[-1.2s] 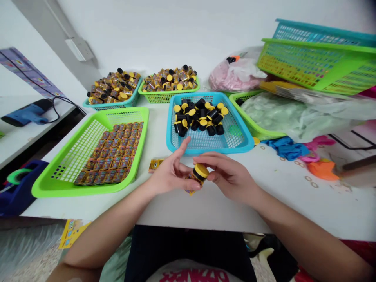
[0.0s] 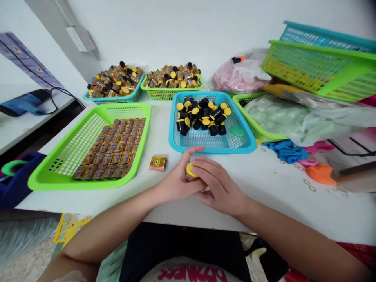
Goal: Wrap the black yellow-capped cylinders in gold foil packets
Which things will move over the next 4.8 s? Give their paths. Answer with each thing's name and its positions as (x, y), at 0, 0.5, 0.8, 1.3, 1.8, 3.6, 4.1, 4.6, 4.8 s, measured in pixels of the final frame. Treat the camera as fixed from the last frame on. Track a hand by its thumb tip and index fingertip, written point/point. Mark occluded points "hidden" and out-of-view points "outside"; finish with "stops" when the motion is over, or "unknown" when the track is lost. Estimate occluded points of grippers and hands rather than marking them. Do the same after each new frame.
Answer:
black yellow-capped cylinder: (191, 172) (188, 170) (170, 169) (94, 105) hidden hidden hidden hidden hidden
gold foil packet: (190, 177) (187, 175) (168, 174) hidden hidden hidden hidden hidden hidden
black yellow-capped cylinder: hidden hidden hidden (213, 128) (218, 133) hidden hidden (211, 164) (208, 163)
left hand: (208, 185)/(207, 151) (203, 184)/(203, 147) (178, 174)/(175, 163) (108, 114)/(100, 109) (119, 114)/(115, 111) unknown
right hand: (192, 188)/(190, 168) (191, 190)/(187, 176) (194, 167)/(195, 144) (210, 137)/(209, 122) (215, 141)/(207, 131) unknown

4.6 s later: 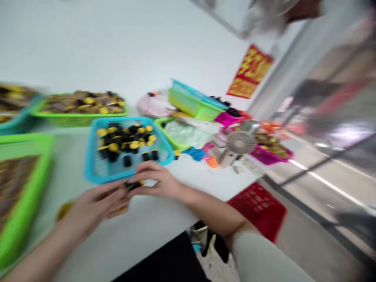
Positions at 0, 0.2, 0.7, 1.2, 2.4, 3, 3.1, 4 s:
black yellow-capped cylinder: (134, 185) (128, 185) (123, 192) (111, 189) outside hidden hidden hidden
gold foil packet: hidden (117, 191) (120, 199) (108, 193) outside hidden hidden hidden
black yellow-capped cylinder: (155, 155) (155, 155) (155, 155) (155, 155) hidden (140, 152) (142, 152) (142, 167)
gold foil packet: hidden hidden hidden hidden (109, 209) (111, 206) (113, 206) (123, 191)
right hand: (129, 192)/(127, 185) (135, 187)/(124, 183) (124, 198)/(127, 187) (117, 203)/(109, 185) unknown

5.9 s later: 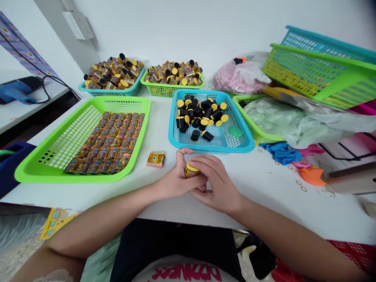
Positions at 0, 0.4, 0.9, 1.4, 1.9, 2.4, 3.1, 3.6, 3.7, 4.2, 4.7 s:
black yellow-capped cylinder: (192, 169) (187, 167) (92, 144) hidden hidden hidden hidden hidden hidden hidden hidden
gold foil packet: (190, 174) (186, 171) (90, 148) hidden hidden hidden hidden hidden hidden hidden hidden
black yellow-capped cylinder: (207, 136) (207, 136) (207, 134) (218, 135) (222, 137) (234, 138) (211, 155) (199, 164) (201, 164) (195, 168) (193, 171)
gold foil packet: hidden hidden (184, 171) (184, 171) (183, 170) (185, 167) (199, 165) (190, 166) (193, 168) (193, 172) (192, 177)
left hand: (206, 178)/(195, 157) (202, 177)/(190, 152) (107, 150)/(102, 149) (121, 152)/(117, 140) (182, 183)/(193, 183) (194, 177)/(203, 163) (193, 167)/(193, 135) (202, 176)/(194, 133) (203, 177)/(195, 134) (210, 178)/(192, 138) (208, 185)/(195, 148)
right hand: (191, 181)/(189, 165) (190, 180)/(186, 167) (207, 139)/(202, 131) (213, 138)/(215, 129) (218, 143)/(218, 133) (226, 145)/(232, 139) (219, 152)/(213, 144) (205, 173)/(201, 163) (207, 170)/(204, 162) (203, 196)/(199, 166) (195, 181)/(186, 169)

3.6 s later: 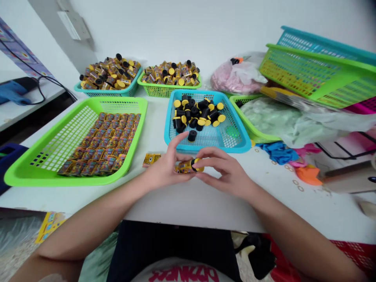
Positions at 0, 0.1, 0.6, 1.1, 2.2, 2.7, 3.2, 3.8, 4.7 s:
black yellow-capped cylinder: (194, 165) (196, 165) (190, 169) (189, 171) (187, 177) (187, 173) (82, 153) hidden hidden
gold foil packet: (186, 167) (189, 169) (189, 173) (188, 178) hidden hidden (85, 157) hidden hidden
black yellow-capped cylinder: (192, 136) (192, 136) (192, 136) (192, 136) (192, 136) (192, 136) (192, 137) (202, 141) (207, 128)
left hand: (197, 177)/(189, 133) (198, 178)/(190, 134) (205, 179)/(187, 139) (203, 186)/(190, 148) (205, 189)/(196, 145) (205, 186)/(194, 143) (99, 156)/(93, 155) (137, 167)/(146, 157) (180, 175)/(190, 172)
right hand: (200, 174)/(196, 164) (202, 170)/(199, 163) (197, 198)/(193, 167) (191, 182)/(181, 170) (192, 195)/(183, 186) (189, 187)/(182, 178) (196, 144)/(189, 140) (213, 135)/(214, 133) (203, 136)/(208, 135)

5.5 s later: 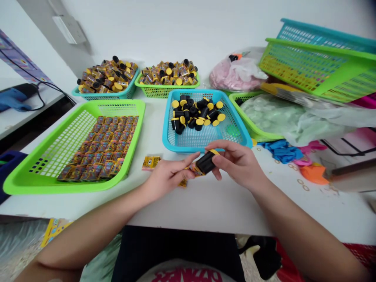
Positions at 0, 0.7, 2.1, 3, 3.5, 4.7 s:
black yellow-capped cylinder: (207, 162) (202, 178) (183, 174) (179, 172) (53, 154) hidden
gold foil packet: (194, 168) (195, 182) (182, 180) (179, 178) (50, 160) hidden
left hand: (195, 172)/(196, 176) (199, 192)/(187, 141) (197, 185)/(190, 142) (190, 177)/(179, 134) (76, 160)/(67, 156) unknown
right hand: (211, 159)/(206, 152) (207, 189)/(196, 170) (183, 189)/(177, 178) (183, 182)/(178, 176) (210, 153)/(209, 147) (214, 156)/(212, 160)

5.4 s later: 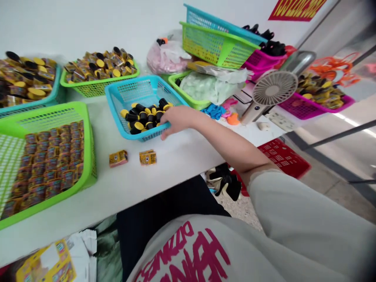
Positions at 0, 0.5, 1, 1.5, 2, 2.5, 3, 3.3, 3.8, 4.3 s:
black yellow-capped cylinder: hidden (132, 118) (162, 117) (155, 121) (157, 116) (156, 128) (157, 130) (157, 136) (156, 139) (154, 145)
gold foil packet: (147, 157) (147, 157) (147, 157) (145, 159) (142, 156) (152, 145) (151, 144) (151, 146) (151, 147) (150, 149)
right hand: (157, 136)/(162, 127) (129, 125)/(128, 118) (153, 119)/(154, 110) (155, 126)/(155, 115) (159, 123)/(156, 110) (161, 129)/(155, 120) (162, 130)/(156, 122) (161, 133)/(153, 126) (158, 140)/(151, 133) (154, 145)/(161, 146)

